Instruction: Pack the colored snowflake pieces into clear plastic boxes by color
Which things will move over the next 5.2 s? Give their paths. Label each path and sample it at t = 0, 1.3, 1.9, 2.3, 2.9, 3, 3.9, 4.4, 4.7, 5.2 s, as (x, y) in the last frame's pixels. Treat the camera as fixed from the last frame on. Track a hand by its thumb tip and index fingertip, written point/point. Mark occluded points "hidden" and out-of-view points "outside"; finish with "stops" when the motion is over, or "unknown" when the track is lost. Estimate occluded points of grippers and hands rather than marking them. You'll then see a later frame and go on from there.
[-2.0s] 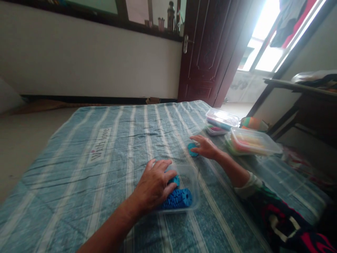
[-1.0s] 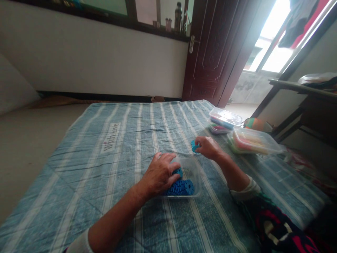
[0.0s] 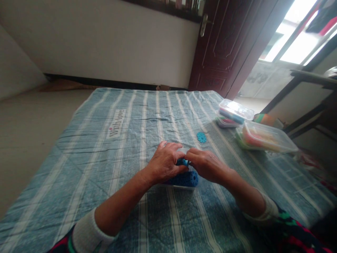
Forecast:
light blue snowflake piece: (201, 137) (201, 137) (201, 137) (200, 136) (202, 143) (200, 155) (188, 163) hidden hidden hidden
left hand: (186, 169)/(186, 159) (184, 165)/(187, 157) (187, 165)/(185, 161) (186, 165)/(185, 161) (186, 164)/(185, 160) (186, 165)/(185, 160) (172, 165)/(177, 161) (172, 169)/(178, 167) (160, 164)/(169, 159) (155, 165)/(167, 152)
right hand: (190, 161)/(184, 162) (190, 161)/(183, 160) (199, 144)/(196, 148) (202, 141)/(198, 134) (203, 145)/(202, 144) (202, 155)/(200, 156) (191, 161)/(191, 168) (184, 164)/(185, 172) (188, 159)/(184, 166) (179, 165)/(177, 169)

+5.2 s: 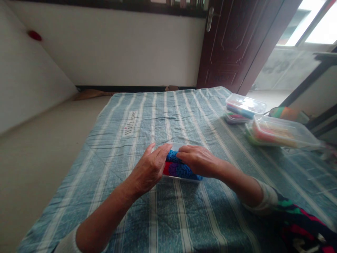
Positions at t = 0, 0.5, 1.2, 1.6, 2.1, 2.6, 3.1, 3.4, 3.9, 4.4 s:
left hand: (162, 158)/(173, 148) (165, 159)/(168, 155) (162, 158)/(168, 153) (163, 158)/(168, 153) (162, 159)/(168, 150) (164, 156)/(166, 151) (164, 157)/(167, 152) (164, 157)/(168, 152) (164, 154)/(164, 142) (175, 135)/(173, 126)
right hand: (184, 159)/(182, 163) (170, 155)/(174, 157) (169, 155)/(169, 154) (169, 154)/(169, 154) (210, 147)/(208, 149) (205, 150)/(202, 146) (197, 157)/(194, 156) (196, 158)/(194, 155) (200, 151)/(201, 138) (211, 138)/(211, 130)

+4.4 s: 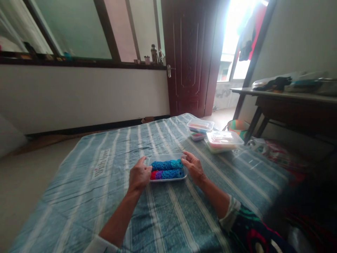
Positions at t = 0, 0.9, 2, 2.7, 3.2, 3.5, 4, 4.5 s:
clear plastic lid: (250, 162) (250, 162) (253, 178) (233, 171) (239, 164) (196, 156) (176, 164) (177, 166)
left hand: (151, 165)/(149, 157) (161, 165)/(162, 162) (165, 164)/(165, 163) (165, 165)/(167, 163) (165, 165)/(166, 166) (164, 165)/(165, 168) (158, 160)/(158, 172) (162, 164)/(164, 170)
right hand: (181, 159)/(181, 153) (252, 174)/(249, 178) (246, 193)/(246, 200) (249, 161)/(250, 168) (246, 157)/(254, 162) (208, 156)/(211, 155) (190, 156)/(195, 149) (195, 163)/(199, 156)

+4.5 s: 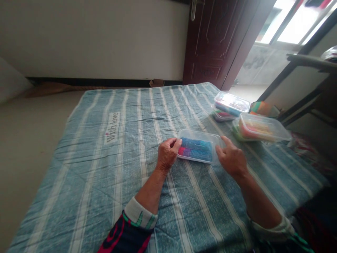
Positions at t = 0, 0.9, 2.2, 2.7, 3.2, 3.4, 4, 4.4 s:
clear box of blue, purple and red pieces: (195, 149) (196, 149) (174, 135) stops
clear plastic lid: (199, 146) (197, 146) (175, 132) stops
clear box of yellow and orange pieces: (263, 130) (263, 130) (263, 130) (263, 130) (252, 126) (252, 126) (252, 125) (221, 142)
clear plastic lid: (265, 126) (265, 126) (265, 126) (265, 126) (254, 123) (254, 123) (253, 122) (222, 140)
left hand: (181, 140)/(181, 146) (178, 140)/(179, 146) (154, 133)/(153, 134) (153, 133)/(152, 135) unknown
right hand: (218, 146)/(221, 138) (213, 145)/(210, 149) (190, 129)/(188, 135) (215, 122)/(214, 121) (275, 121)/(271, 127) (274, 122)/(267, 126) (271, 125)/(264, 130) (244, 148)/(237, 148)

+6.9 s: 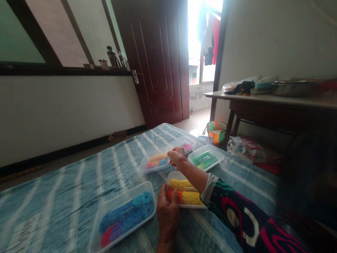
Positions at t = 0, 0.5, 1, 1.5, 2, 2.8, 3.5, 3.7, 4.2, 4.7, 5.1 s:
clear plastic lid: (124, 213) (124, 213) (124, 213) (124, 213) (124, 213) (124, 213) (124, 213) (124, 213) (124, 213) (126, 215) (127, 219)
clear plastic lid: (186, 188) (187, 190) (190, 190) (190, 189) (190, 188) (191, 192) (232, 186) (247, 184) (240, 195) stops
clear box of orange, red and blue pieces: (157, 162) (153, 167) stops
clear plastic lid: (157, 159) (153, 164) (165, 154) (232, 153) (246, 175) hidden hidden hidden hidden hidden hidden
left hand: (173, 189)/(167, 182) (173, 189)/(167, 182) (174, 190)/(170, 183) (174, 190)/(169, 182) (174, 190)/(168, 183) (174, 198)/(170, 186) (193, 216)/(188, 197) (144, 220)/(139, 204) (109, 227)/(97, 228) (96, 240)/(100, 250) (90, 245)/outside
right hand: (168, 156)/(169, 155) (169, 165)/(169, 165) (180, 152)/(182, 154) (246, 158)/(249, 158) (267, 180)/(265, 179) (211, 192)/(211, 185) unknown

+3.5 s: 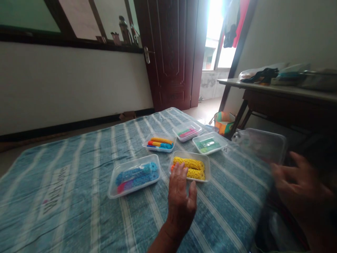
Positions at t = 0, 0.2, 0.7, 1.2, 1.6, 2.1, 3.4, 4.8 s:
clear plastic lid: (135, 173) (135, 173) (135, 173) (134, 174) (136, 177) (249, 152) hidden hidden
clear plastic lid: (228, 168) (243, 168) (235, 175) (235, 175) (235, 175) (235, 175) hidden hidden
left hand: (190, 183)/(188, 168) (149, 180)/(145, 168) (120, 182)/(111, 182) (110, 188)/(114, 196) (107, 190)/(110, 199) (147, 181)/(143, 171) (118, 189)/(116, 184) (120, 189)/(118, 185)

